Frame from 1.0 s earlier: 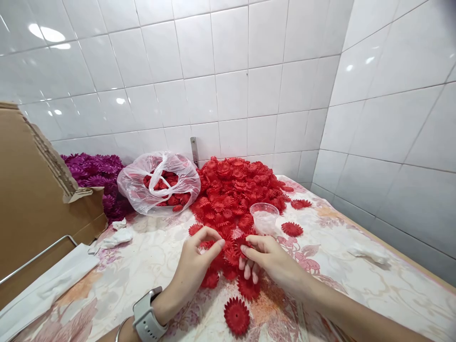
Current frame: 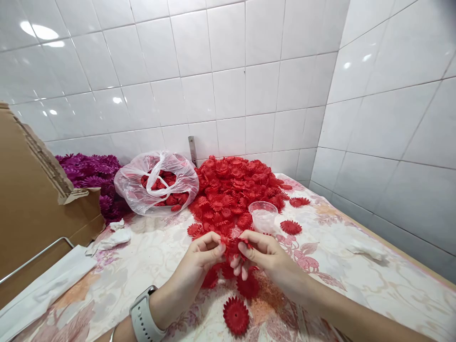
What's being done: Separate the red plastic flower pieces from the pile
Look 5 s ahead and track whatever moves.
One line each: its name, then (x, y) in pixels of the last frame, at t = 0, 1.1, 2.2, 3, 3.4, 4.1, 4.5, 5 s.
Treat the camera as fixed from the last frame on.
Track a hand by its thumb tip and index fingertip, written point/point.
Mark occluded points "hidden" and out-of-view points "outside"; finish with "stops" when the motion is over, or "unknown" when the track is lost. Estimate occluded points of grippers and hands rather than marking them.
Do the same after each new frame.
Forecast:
stack of red plastic flower pieces: (234, 247) (244, 254) (242, 237) (240, 242) (235, 247) (241, 255) (235, 251) (238, 255)
left hand: (230, 246)/(227, 252) (237, 258)/(237, 261) (206, 241)/(210, 227) (226, 250)/(229, 243) (225, 249)/(228, 244) (239, 260)/(238, 258) (236, 250)/(233, 258) (240, 261)/(234, 265)
right hand: (236, 244)/(236, 257) (238, 262)/(249, 262) (242, 242)/(242, 249) (240, 243)/(243, 260) (240, 246)/(227, 246) (242, 261)/(248, 268) (232, 250)/(240, 266) (234, 250)/(245, 261)

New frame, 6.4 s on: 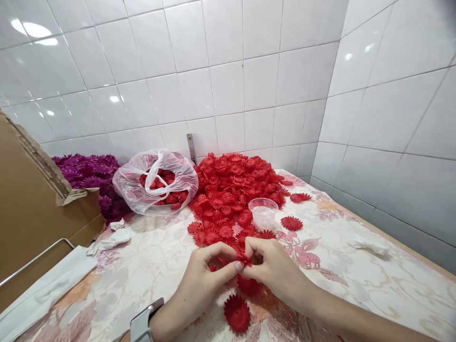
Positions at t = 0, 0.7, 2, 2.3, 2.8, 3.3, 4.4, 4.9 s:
stack of red plastic flower pieces: (243, 258) (246, 235) hidden hidden hidden hidden hidden hidden
stack of red plastic flower pieces: (237, 314) (237, 314) (237, 314) (238, 306) (241, 256) (238, 252) (228, 240) (235, 241)
left hand: (243, 263)/(241, 266) (210, 237)/(207, 228) (206, 228)/(207, 222) (207, 231)/(211, 224) (237, 252)/(237, 262) (230, 247)/(233, 255) (224, 240)/(229, 242) (230, 242)/(231, 247)
right hand: (243, 269)/(254, 268) (238, 232)/(242, 240) (231, 310)/(227, 293) (234, 332)/(228, 312) (236, 242)/(234, 248) (235, 239)/(236, 250) (242, 233)/(225, 236) (231, 247)/(231, 242)

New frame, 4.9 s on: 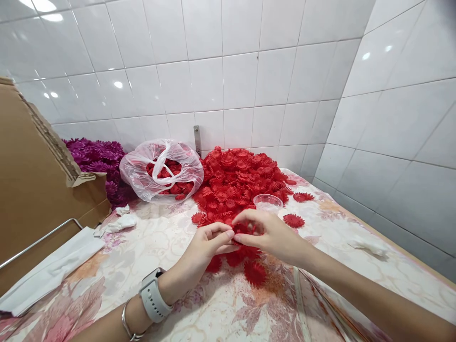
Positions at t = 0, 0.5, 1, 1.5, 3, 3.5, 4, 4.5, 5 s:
stack of red plastic flower pieces: (242, 231) (244, 231) (254, 232) (249, 224) (240, 238) (240, 236) (242, 245) (238, 235) (250, 224)
left hand: (237, 232)/(236, 237) (221, 215)/(218, 216) (228, 224)/(228, 223) (219, 219)/(220, 219) (235, 238)/(232, 236) (236, 239)/(231, 235) (246, 249)/(241, 245) (231, 232)/(224, 240) (223, 225)/(216, 226)
right hand: (236, 236)/(236, 232) (243, 239)/(237, 226) (247, 230)/(246, 225) (246, 233)/(248, 230) (232, 236)/(237, 243) (234, 232)/(247, 241) (232, 237)/(250, 246) (235, 228)/(238, 240) (244, 216)/(244, 229)

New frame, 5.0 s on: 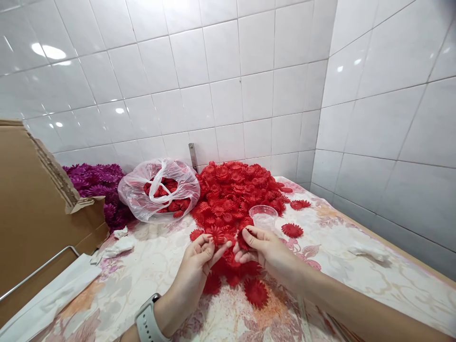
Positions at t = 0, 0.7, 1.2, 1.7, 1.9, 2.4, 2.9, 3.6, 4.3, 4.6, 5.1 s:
stack of red plastic flower pieces: (244, 238) (238, 251) (238, 254) (236, 256) (233, 249) (243, 239) (240, 249) (239, 255) (236, 249) (245, 239) (241, 247)
left hand: (219, 242)/(212, 243) (225, 253)/(229, 251) (233, 254)/(234, 257) (234, 256)/(233, 262) (231, 248)/(223, 255) (215, 242)/(214, 239) (226, 249)/(228, 249) (237, 261)/(236, 261) (224, 244)/(218, 254) (217, 237)/(210, 238) (224, 247)/(226, 249)
right hand: (237, 231)/(240, 245) (230, 248)/(230, 254) (227, 252)/(243, 259) (227, 249)/(239, 261) (231, 242)/(235, 258) (234, 237)/(241, 246) (237, 249)/(236, 255) (231, 249)/(246, 263) (235, 236)/(235, 257) (236, 232)/(241, 243) (236, 246)/(237, 253)

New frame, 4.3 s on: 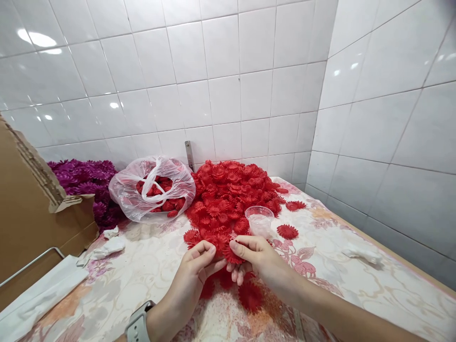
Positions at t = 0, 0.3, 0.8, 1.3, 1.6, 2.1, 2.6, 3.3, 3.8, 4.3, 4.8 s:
stack of red plastic flower pieces: (231, 252) (240, 242) (236, 249) (234, 258) (233, 259) (230, 252) (239, 248) (233, 254) (233, 255) (234, 258) (232, 253)
left hand: (219, 247)/(212, 257) (212, 240)/(204, 240) (219, 249)/(220, 252) (228, 257)/(228, 262) (231, 261)/(231, 264) (223, 251)/(219, 259) (214, 244)/(208, 246) (223, 257)/(224, 259) (226, 261)/(228, 261) (231, 264)/(232, 264) (222, 249)/(221, 257)
right hand: (230, 240)/(229, 260) (231, 234)/(237, 246) (231, 249)/(232, 256) (224, 256)/(234, 268) (224, 254)/(247, 264) (231, 238)/(232, 261) (232, 234)/(235, 254) (230, 256)/(230, 262) (229, 252)/(233, 265) (224, 252)/(245, 266) (231, 242)/(226, 257)

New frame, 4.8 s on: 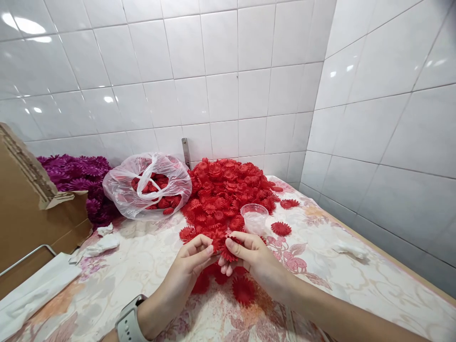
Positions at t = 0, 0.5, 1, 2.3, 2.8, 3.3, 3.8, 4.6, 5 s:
stack of red plastic flower pieces: (227, 249) (238, 236) (232, 241) (225, 248) (235, 239) (228, 248) (227, 255) (228, 261) (229, 251)
left hand: (217, 245)/(216, 253) (218, 245)/(211, 249) (192, 259)/(208, 250) (218, 244)/(212, 252) (214, 242)/(206, 241) (207, 252)/(216, 252) (227, 258)/(225, 261) (231, 267)/(227, 274) (218, 255)/(215, 263)
right hand: (226, 238)/(221, 253) (230, 227)/(232, 241) (225, 239)/(225, 245) (221, 242)/(221, 252) (226, 233)/(229, 246) (224, 245)/(229, 257) (219, 252)/(241, 260) (215, 255)/(242, 266) (224, 239)/(227, 261)

